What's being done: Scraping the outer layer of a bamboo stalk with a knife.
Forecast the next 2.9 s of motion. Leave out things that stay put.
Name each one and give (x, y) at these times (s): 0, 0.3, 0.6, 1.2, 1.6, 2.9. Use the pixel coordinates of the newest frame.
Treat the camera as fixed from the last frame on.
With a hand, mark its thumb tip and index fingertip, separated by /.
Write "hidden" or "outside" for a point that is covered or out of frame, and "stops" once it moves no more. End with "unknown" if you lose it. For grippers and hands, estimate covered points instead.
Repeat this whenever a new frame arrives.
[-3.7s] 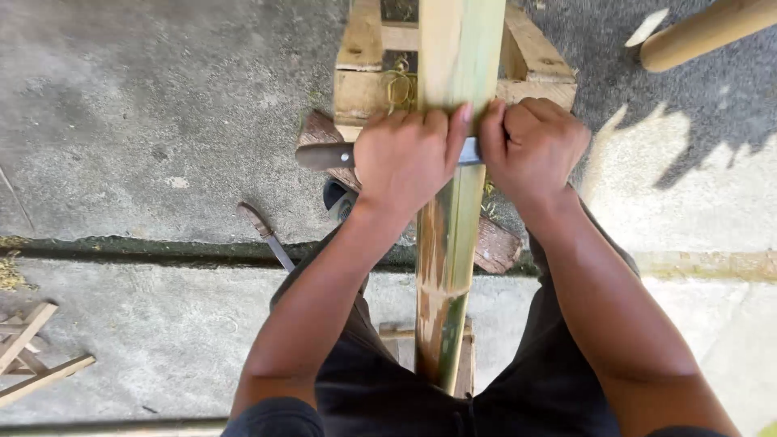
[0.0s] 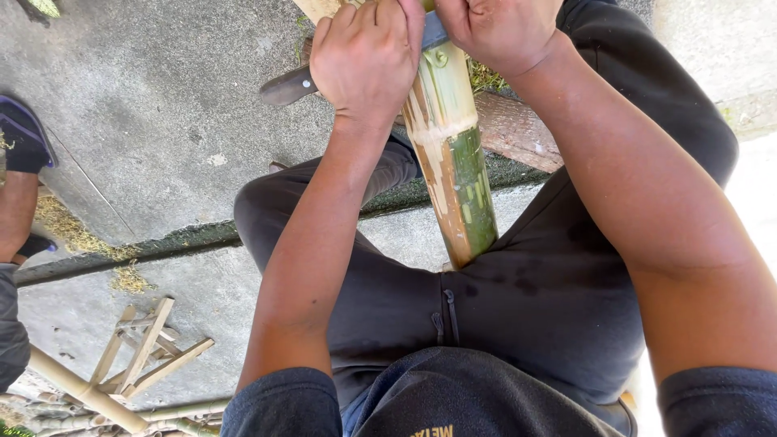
knife with dark wooden handle: (379, 51) (384, 53) (385, 66) (391, 71) (393, 94) (429, 167)
left hand: outside/(390, 28) outside/(395, 39) (410, 6)/(396, 53) (410, 15)/(398, 62) (410, 42)/(400, 84) (455, 134)/(436, 158)

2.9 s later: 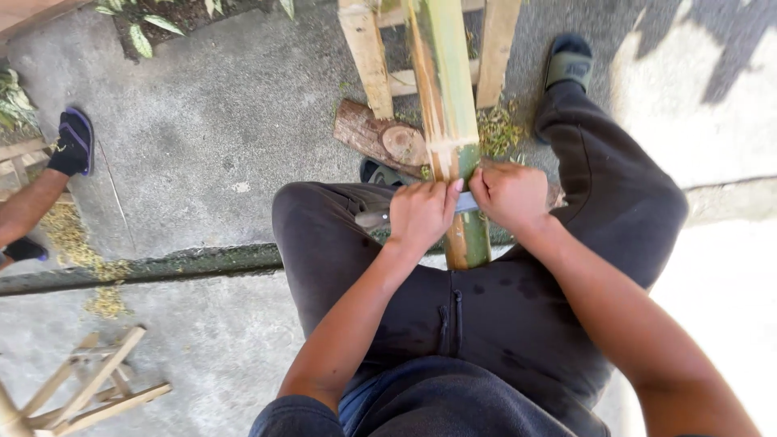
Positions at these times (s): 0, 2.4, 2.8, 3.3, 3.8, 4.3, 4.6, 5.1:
knife with dark wooden handle: (435, 208) outside outside (417, 8) (423, 39) (426, 66) (427, 81) (435, 153)
left hand: (459, 183)/(441, 203) outside outside outside outside/(437, 32) (443, 25)/(441, 60) (445, 39)/(443, 74) (452, 117)/(447, 143)

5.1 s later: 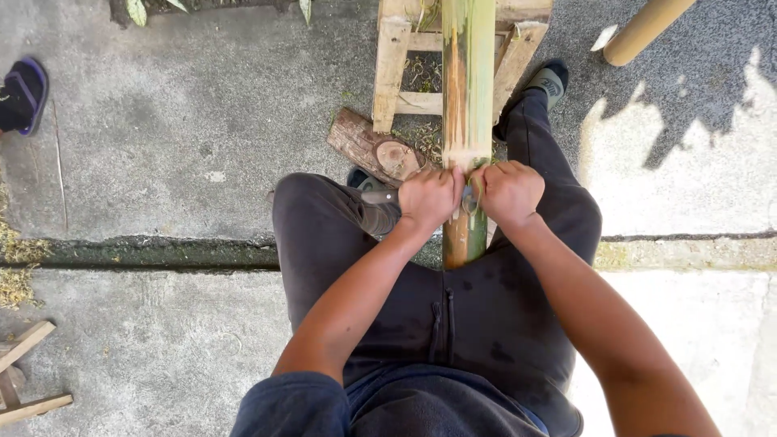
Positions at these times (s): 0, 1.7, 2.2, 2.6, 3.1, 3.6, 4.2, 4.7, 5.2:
knife with dark wooden handle: (437, 194) (430, 52) (434, 103) (436, 157) (426, 66) (425, 30) (429, 97) (430, 194) (419, 15)
left hand: (460, 165)/(448, 187) (456, 17)/(443, 47) (461, 71)/(446, 102) (460, 127)/(446, 154) (450, 28)/(433, 68) outside/(436, 22) (450, 59)/(441, 95) (447, 160)/(441, 184) outside/(430, 4)
right hand: (480, 164)/(490, 180) (480, 19)/(485, 35) (486, 68)/(492, 87) (481, 123)/(490, 140) (481, 29)/(490, 51) unknown

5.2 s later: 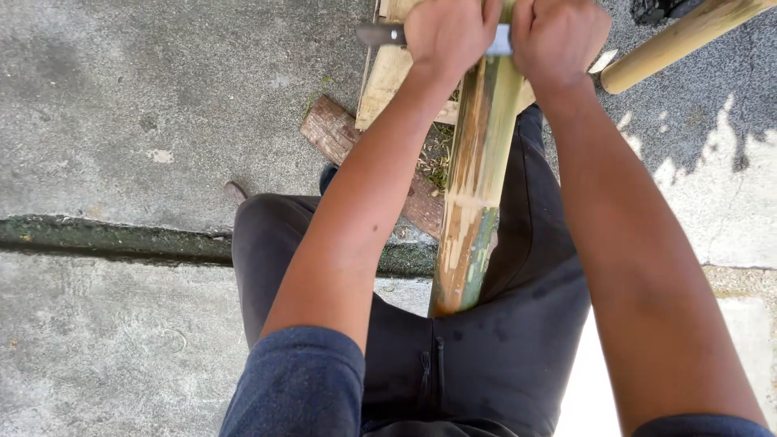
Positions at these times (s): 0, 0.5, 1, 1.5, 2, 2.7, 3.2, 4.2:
knife with dark wooden handle: (459, 38) (460, 35) (462, 33) (461, 58) (460, 92) (449, 150) (446, 191) (457, 54)

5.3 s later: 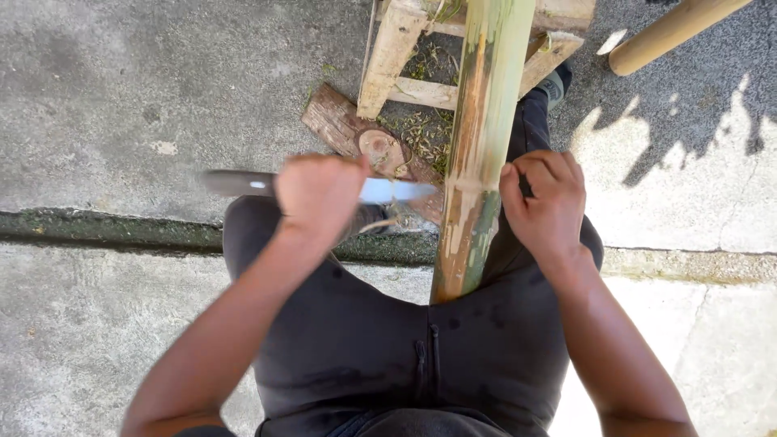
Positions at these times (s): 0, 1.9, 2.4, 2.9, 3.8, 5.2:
knife with dark wooden handle: (322, 187) hidden (461, 13) (461, 10) (463, 73) (466, 24)

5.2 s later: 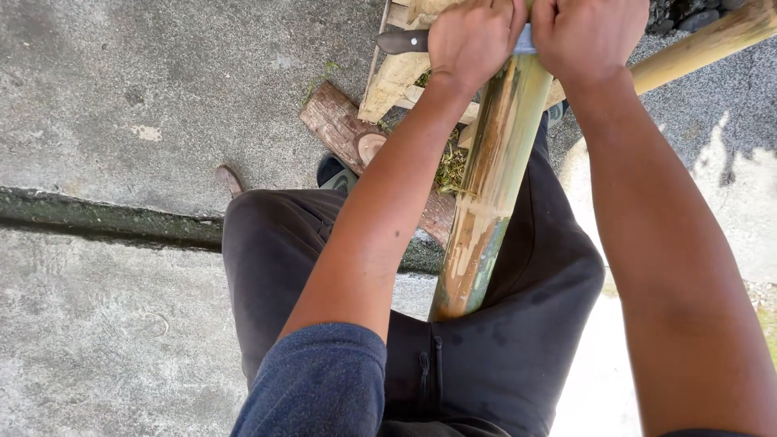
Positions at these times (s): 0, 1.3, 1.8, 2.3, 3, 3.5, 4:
knife with dark wooden handle: (481, 40) (454, 198) (478, 90) (480, 57) (467, 169) (468, 136) (479, 53)
left hand: outside/(503, 26) (487, 174)/(469, 196) (518, 56)/(494, 85) (522, 19)/(502, 35) (504, 140)/(485, 164) (508, 103)/(488, 130) (514, 15)/(497, 38)

